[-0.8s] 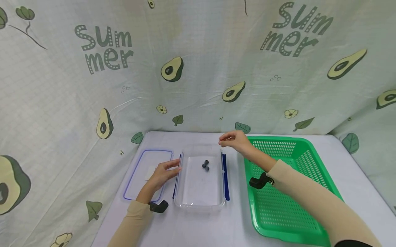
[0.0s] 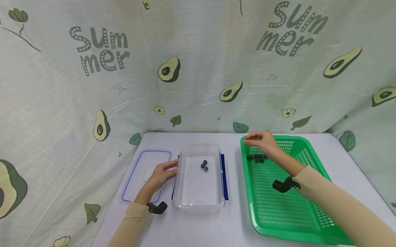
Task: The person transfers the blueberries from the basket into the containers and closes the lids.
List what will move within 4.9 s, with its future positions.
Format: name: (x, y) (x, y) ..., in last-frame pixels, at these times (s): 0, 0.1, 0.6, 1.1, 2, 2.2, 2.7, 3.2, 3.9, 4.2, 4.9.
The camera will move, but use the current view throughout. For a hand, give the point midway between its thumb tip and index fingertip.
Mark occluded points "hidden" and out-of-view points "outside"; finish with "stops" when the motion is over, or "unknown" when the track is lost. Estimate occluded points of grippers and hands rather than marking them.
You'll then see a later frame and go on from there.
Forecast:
blueberry: (262, 160) (262, 160) (262, 160) (262, 160) (262, 160) (262, 160) (262, 160) (262, 159) (262, 157) (261, 155) (258, 147)
right hand: (248, 141) (251, 141) (263, 146) (266, 155) (267, 161) (267, 161) (265, 162) (266, 161) (267, 158) (266, 156) (261, 149)

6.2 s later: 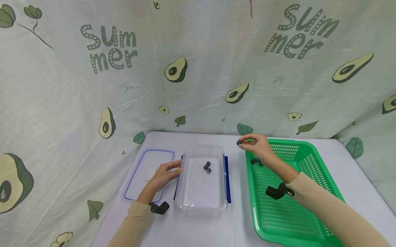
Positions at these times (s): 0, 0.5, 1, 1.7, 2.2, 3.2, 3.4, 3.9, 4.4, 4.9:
blueberry: (238, 143) (227, 142) (217, 142) (207, 148) (203, 154) (203, 168) stops
right hand: (242, 144) (230, 144) (219, 144) (209, 150) (204, 157) (204, 160) (204, 159) (208, 152) (217, 144) (233, 139)

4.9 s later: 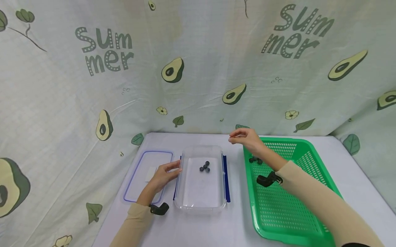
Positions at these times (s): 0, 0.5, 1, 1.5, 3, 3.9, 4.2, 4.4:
right hand: (231, 139) (246, 141) (258, 145) (264, 154) (264, 163) (265, 163) (267, 161) (268, 159)

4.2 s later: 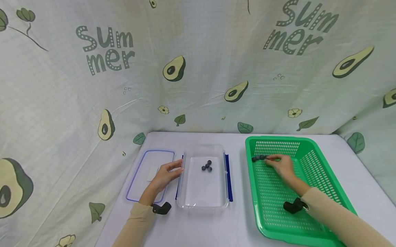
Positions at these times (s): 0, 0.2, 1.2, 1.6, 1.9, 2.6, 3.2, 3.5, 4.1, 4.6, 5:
blueberry: (265, 160) (266, 158) (269, 147) (265, 143) (261, 143) (245, 140) (228, 140) (222, 141) (209, 151) (207, 160) (208, 161)
right hand: (270, 161) (271, 158) (273, 147) (270, 144) (265, 143) (248, 141) (233, 140) (226, 143) (213, 152) (211, 158) (210, 162)

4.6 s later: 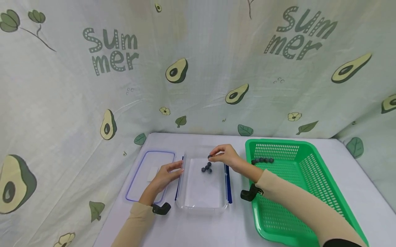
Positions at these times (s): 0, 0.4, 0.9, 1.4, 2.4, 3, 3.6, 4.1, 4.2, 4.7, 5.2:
blueberry: (209, 157) (210, 158) (198, 169) stops
right hand: (211, 159) (210, 163) (211, 164) (212, 160) (236, 145) (256, 144) (274, 149) (278, 153) (278, 154) (278, 157) (278, 159)

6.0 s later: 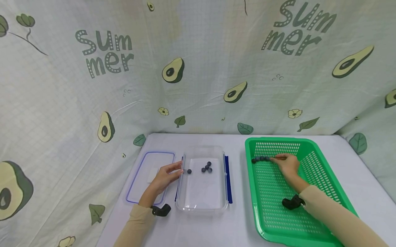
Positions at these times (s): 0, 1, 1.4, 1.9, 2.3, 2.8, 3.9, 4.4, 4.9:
blueberry: (272, 158) (275, 152) (277, 146) (272, 145) (266, 144) (253, 145) (225, 149) (217, 152) (212, 155)
right hand: (277, 159) (281, 152) (282, 146) (278, 143) (270, 143) (256, 145) (228, 150) (220, 152) (214, 156)

